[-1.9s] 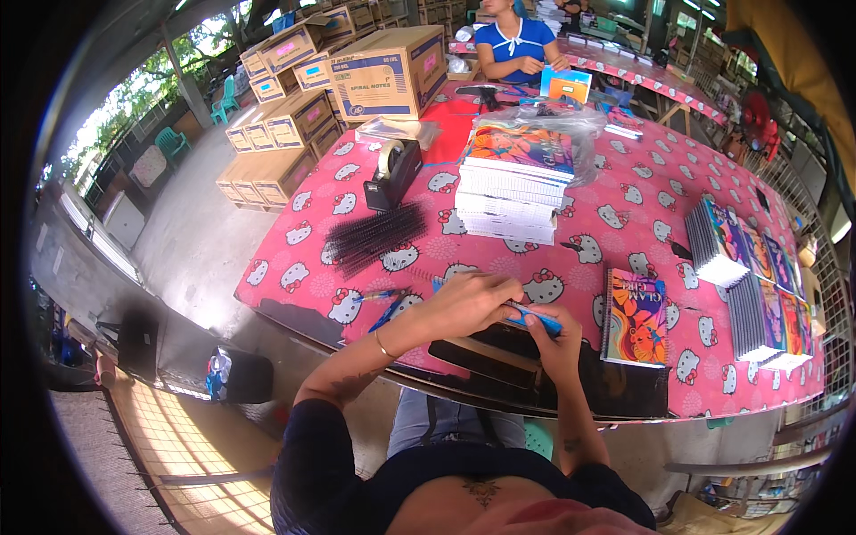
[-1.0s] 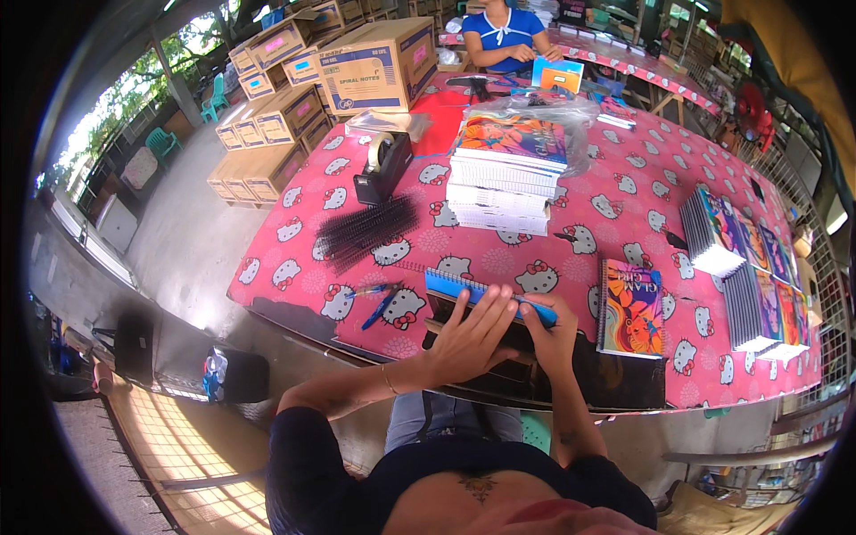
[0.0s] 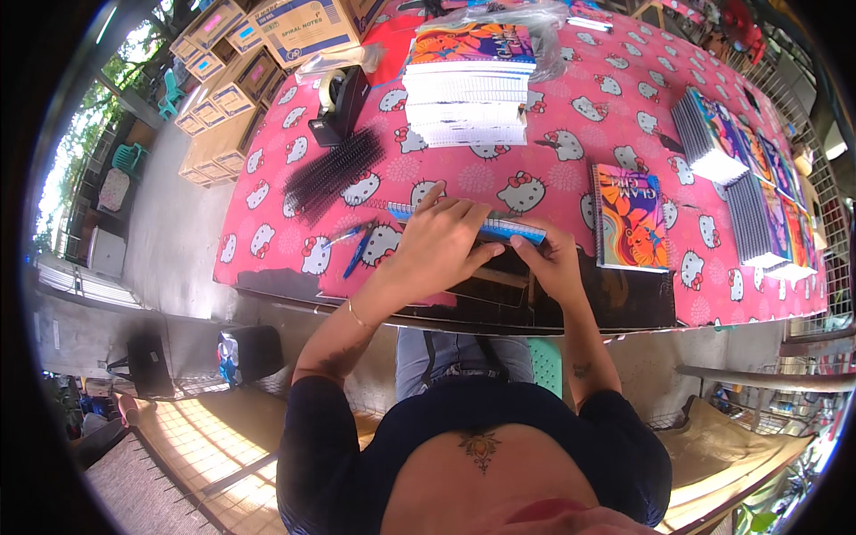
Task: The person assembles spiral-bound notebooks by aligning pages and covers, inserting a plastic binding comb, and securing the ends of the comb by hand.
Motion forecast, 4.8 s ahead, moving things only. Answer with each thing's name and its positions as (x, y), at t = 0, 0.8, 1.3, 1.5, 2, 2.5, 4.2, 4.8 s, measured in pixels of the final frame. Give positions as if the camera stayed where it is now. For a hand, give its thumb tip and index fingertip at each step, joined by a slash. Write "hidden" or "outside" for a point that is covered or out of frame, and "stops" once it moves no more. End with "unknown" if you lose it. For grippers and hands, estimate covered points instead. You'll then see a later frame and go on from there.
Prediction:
colorful notebook with blue back: (468, 225) (466, 225) (469, 220) (467, 222) (473, 223) (475, 213) (467, 188) (459, 177)
black spiral binding coil: (448, 213) (434, 209) (456, 205) (432, 206) (438, 206) hidden (471, 174) (462, 161)
mesh shade curtain: (140, 488) (140, 488) (140, 488) (140, 488) (140, 488) (140, 488) (140, 488) (170, 533)
left hand: (496, 248)/(488, 207) (493, 238)/(500, 217) (515, 253)/(495, 192) (504, 246)/(495, 197) (506, 231)/(511, 212) (522, 239)/(510, 213) (160, 469)/outside unknown
right hand: (514, 239)/(508, 223) (512, 240)/(508, 221) (512, 237)/(510, 219) (511, 241)/(508, 223) (514, 240)/(511, 225) (533, 229)/(532, 219) (516, 205)/(513, 191) (509, 191)/(507, 182)

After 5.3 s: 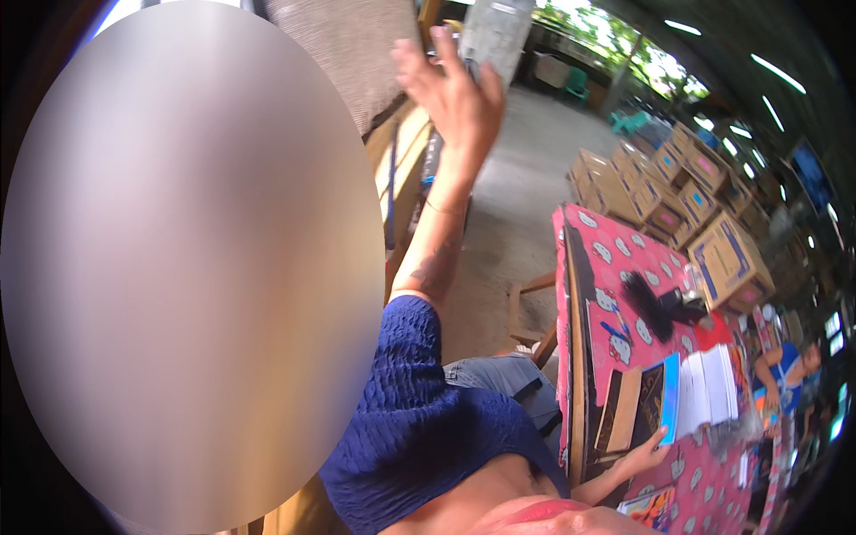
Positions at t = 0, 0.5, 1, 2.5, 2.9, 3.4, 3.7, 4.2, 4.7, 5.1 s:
colorful notebook with blue back: (670, 399) (664, 402) (667, 395) (698, 456) (649, 515) (637, 521) (637, 518) (631, 518) (630, 521) (651, 515)
black spiral binding coil: (680, 391) (678, 392) (676, 392) (712, 460) (646, 492) (634, 497) (634, 496) (628, 501) (628, 501) (650, 488)
left hand: (483, 64)/(438, 31) (679, 419)/(698, 409) (663, 437)/(674, 434) (744, 384)/(754, 383) (732, 372)/(741, 369) (723, 387)/(734, 384) (726, 377)/(738, 369) (724, 380)/(735, 375) (723, 379)/(733, 373) (746, 353)/(749, 350)
right hand: (667, 429)/(664, 433) (652, 438)/(653, 436) (648, 441)/(655, 441) (680, 505)/(697, 495) (609, 513)/(632, 516) outside (637, 534)/outside (660, 482)/(663, 501) (660, 491)/(663, 512) (675, 437)/(704, 437)

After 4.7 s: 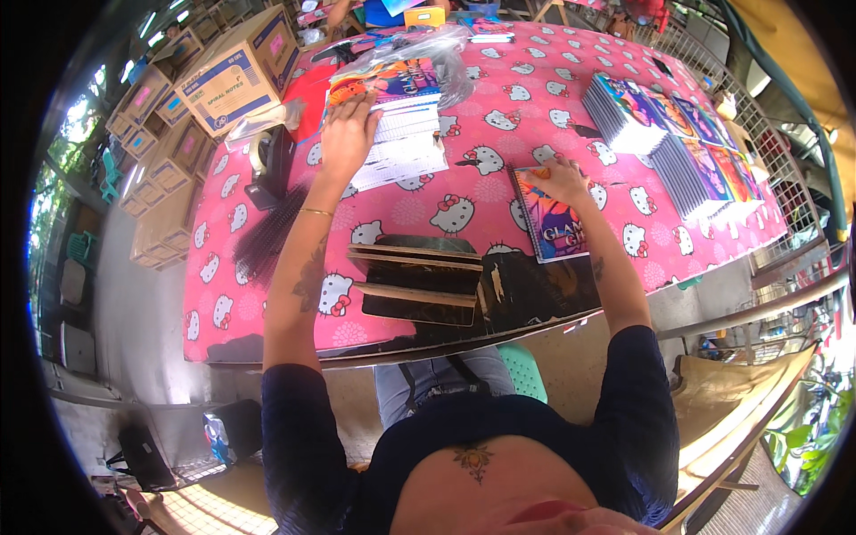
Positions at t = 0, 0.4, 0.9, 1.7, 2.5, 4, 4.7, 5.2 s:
colorful notebook with blue back: (385, 83) (379, 84) (463, 234) (475, 238) (439, 245) (422, 244) stops
black spiral binding coil: hidden hidden hidden hidden hidden (305, 280) (319, 271) (330, 253)
left hand: (381, 111)/(375, 94) (350, 85)/(347, 77) (427, 217)/(434, 198) (422, 233)/(446, 209) (307, 233)/(298, 223) (350, 264)/(342, 250) (383, 259)/(355, 229) (419, 300)/(384, 264)
right hand: (521, 180)/(545, 162) (467, 223)/(470, 162) (482, 263)/(484, 249) (480, 264)/(485, 249) (476, 248)/(476, 233) (370, 251)/(370, 244) (394, 247)/(384, 237) (424, 248)/(409, 231)

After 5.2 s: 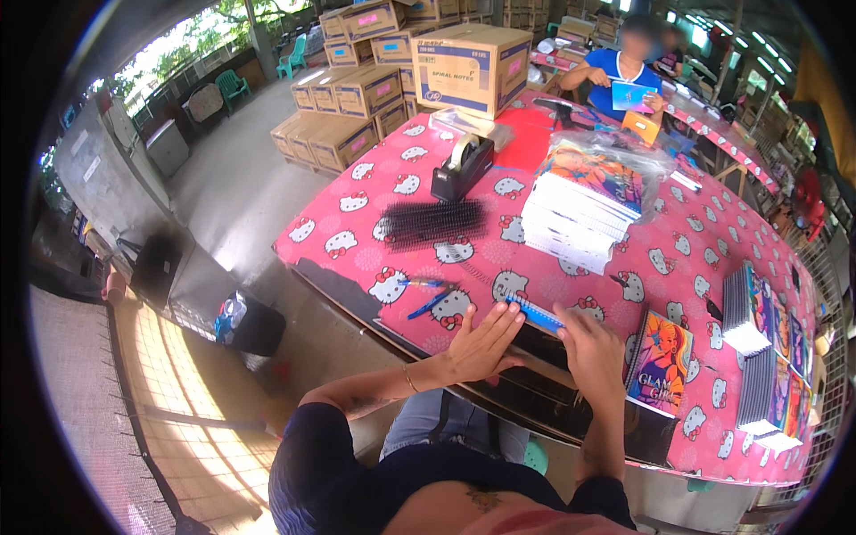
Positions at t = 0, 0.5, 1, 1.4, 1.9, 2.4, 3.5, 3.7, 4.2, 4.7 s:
colorful notebook with blue back: (558, 325) (564, 328) (572, 332) (580, 346) (557, 340) (551, 338) (534, 329) (533, 328) (569, 315) (658, 371)
black spiral binding coil: (481, 277) (460, 290) (506, 313) (540, 322) (536, 318) (561, 323) (574, 321) (574, 322) (638, 309) (646, 359)
left hand: (520, 362)/(518, 317) (537, 369)/(547, 320) (555, 374)/(574, 321) (563, 369)/(578, 321) (563, 344)/(578, 289) (578, 346)/(588, 288) (584, 351)/(589, 336) (582, 352)/(581, 342) (553, 295)/(568, 282) (587, 220)/(588, 211)
right hand: (563, 328)/(562, 308) (575, 333)/(570, 315) (582, 339)/(580, 319) (598, 361)/(624, 331) (576, 349)/(583, 342) (580, 362)/(581, 348) (588, 362)/(590, 342) (596, 355)/(594, 347) (582, 373)/(611, 345) (684, 384)/(693, 376)

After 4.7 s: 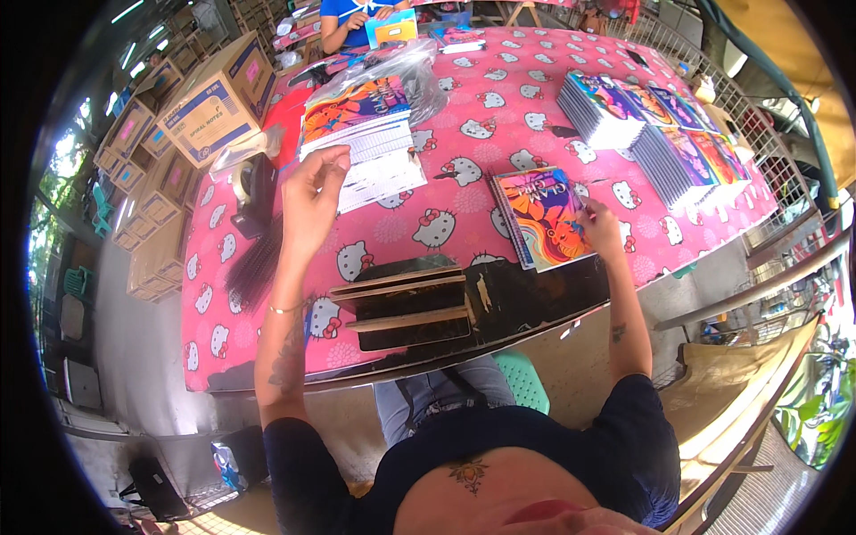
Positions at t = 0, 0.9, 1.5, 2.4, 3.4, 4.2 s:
colorful notebook with blue back: (356, 108) (443, 228) (452, 241) (426, 266) (419, 260) (417, 259)
black spiral binding coil: (512, 225) (499, 227) (484, 229) stops
black spiral binding coil: hidden hidden hidden hidden (299, 313) (304, 295)
left hand: (343, 162)/(344, 152) (397, 209)/(394, 203) (410, 244)/(400, 227) (278, 262)/(272, 253) (329, 300)/(322, 290) (382, 285)/(335, 249)
right hand: (578, 211)/(582, 198) (463, 259)/(466, 232) (464, 267)/(462, 255) (451, 268)/(458, 240) (358, 279)/(357, 269) (375, 271)/(368, 265)

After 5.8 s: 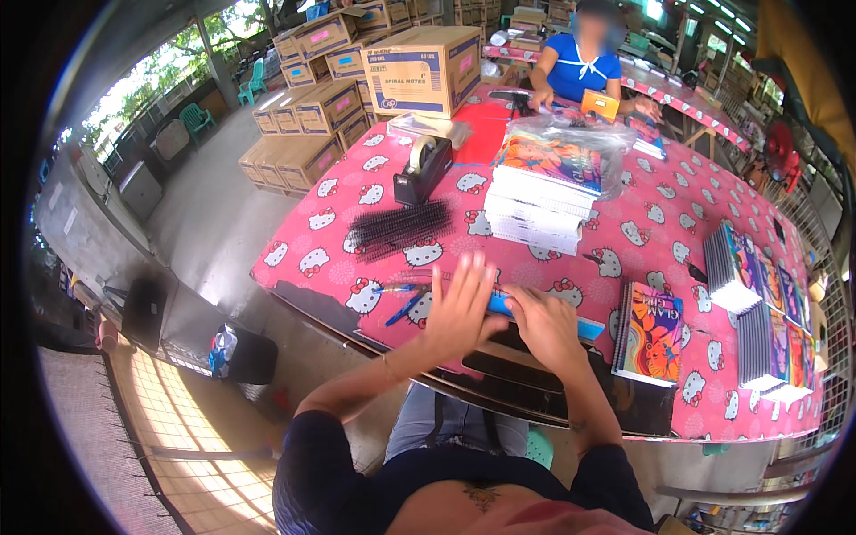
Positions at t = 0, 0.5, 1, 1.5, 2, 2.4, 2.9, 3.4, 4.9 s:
colorful notebook with blue back: (540, 314) (540, 323) (536, 326) (536, 325) (522, 319) (517, 316) (519, 314) (587, 329) (668, 337)
colorful notebook with blue back: (551, 160) (551, 160) (551, 160) (551, 160) (551, 160) (551, 160) (551, 160) (551, 160) (574, 287)
black spiral binding coil: (435, 277) (449, 285) (473, 295) (524, 310) (522, 309) (519, 306) (518, 306) (597, 320) hidden
left hand: (507, 332)/(492, 276) (518, 312)/(517, 256) (534, 352)/(544, 302) (549, 331)/(554, 276) (550, 347)/(565, 294) (551, 381)/(575, 333) (566, 331)/(563, 324) (577, 317)/(602, 297) (572, 244)/(577, 239)
right hand: (511, 306)/(509, 288) (544, 322)/(540, 308) (546, 333)/(549, 295) (561, 336)/(580, 308) (557, 342)/(553, 332) (556, 343)/(555, 327) (583, 337)/(580, 328) (602, 349)/(605, 327) (586, 337)/(620, 305)

